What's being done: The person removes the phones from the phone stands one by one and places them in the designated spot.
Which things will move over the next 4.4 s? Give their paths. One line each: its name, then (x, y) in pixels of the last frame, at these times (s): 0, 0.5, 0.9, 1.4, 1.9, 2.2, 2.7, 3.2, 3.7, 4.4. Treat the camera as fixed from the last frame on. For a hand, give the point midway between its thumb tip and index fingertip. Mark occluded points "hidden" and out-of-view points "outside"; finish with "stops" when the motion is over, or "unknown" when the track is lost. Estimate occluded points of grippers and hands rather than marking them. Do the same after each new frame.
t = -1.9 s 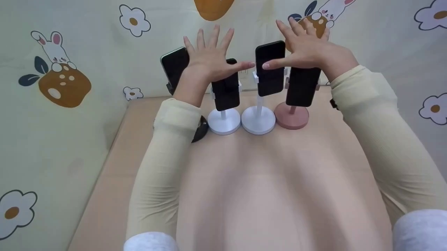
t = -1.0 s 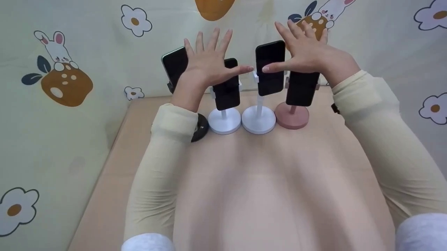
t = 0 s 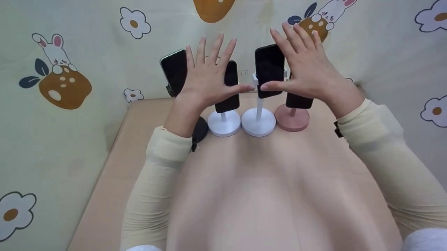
left hand: (242, 66) (244, 84) (245, 103) (246, 123) (241, 137) (235, 143) unknown

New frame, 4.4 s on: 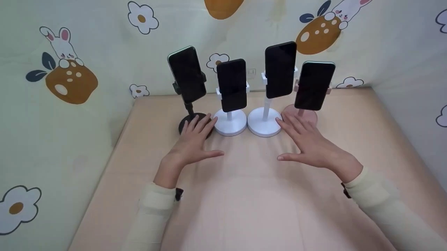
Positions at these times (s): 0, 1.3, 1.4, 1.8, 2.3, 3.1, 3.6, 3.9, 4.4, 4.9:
left hand: (218, 137) (193, 120) (189, 117) (185, 108) (185, 102) (186, 99) (188, 96) (188, 97) (188, 97) (184, 100)

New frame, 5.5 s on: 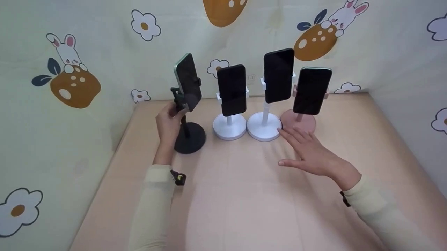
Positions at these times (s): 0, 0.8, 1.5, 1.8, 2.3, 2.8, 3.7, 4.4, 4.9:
black phone stand: (184, 124) (185, 131) (193, 138) (196, 141) (203, 144) (211, 145) (224, 143) (229, 144) (230, 145)
green-edged smartphone: (188, 82) (188, 88) (196, 96) (200, 98) (209, 100) (218, 102) (233, 101) (241, 103) (244, 104)
left hand: (182, 109) (183, 117) (190, 125) (194, 127) (201, 130) (209, 131) (223, 130) (229, 130) (231, 130)

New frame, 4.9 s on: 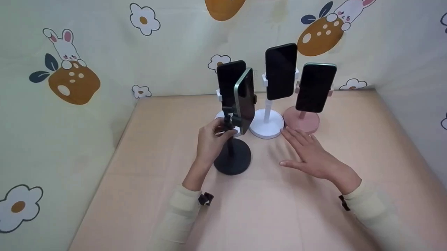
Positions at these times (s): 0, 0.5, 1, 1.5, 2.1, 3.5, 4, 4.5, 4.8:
right hand: (278, 148) (270, 144) (263, 137) (254, 129) (246, 122) (241, 117) stops

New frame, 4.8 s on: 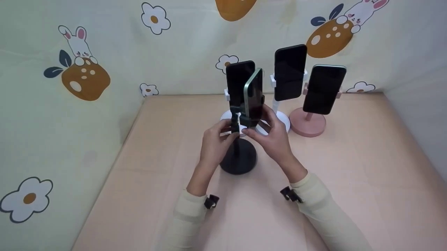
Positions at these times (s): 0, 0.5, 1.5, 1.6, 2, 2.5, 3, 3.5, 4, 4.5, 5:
left hand: (235, 129) (231, 128) (233, 120) (237, 119) (241, 118) (246, 119) (244, 120) (242, 122) (243, 123) stops

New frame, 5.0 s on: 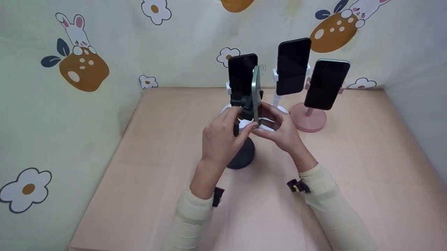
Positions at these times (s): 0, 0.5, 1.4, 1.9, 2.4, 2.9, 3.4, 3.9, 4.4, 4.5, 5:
black phone stand: (236, 137) (235, 138) (235, 137) (235, 137) (234, 137) (226, 130) (214, 123) (206, 116) (202, 112) stops
green-edged smartphone: (256, 96) (268, 98) (279, 102) (287, 103) (289, 106) (298, 102) (308, 100) (320, 98) (333, 96) (336, 95) (348, 94)
left hand: (246, 119) (232, 117) (230, 123) (233, 126) (233, 126) (223, 118) (211, 112) (202, 102) (198, 99) (197, 98) (194, 98)
right hand: (253, 117) (260, 120) (272, 122) (280, 123) (283, 126) (291, 122) (302, 121) (311, 119) (322, 118) (324, 117) (334, 116)

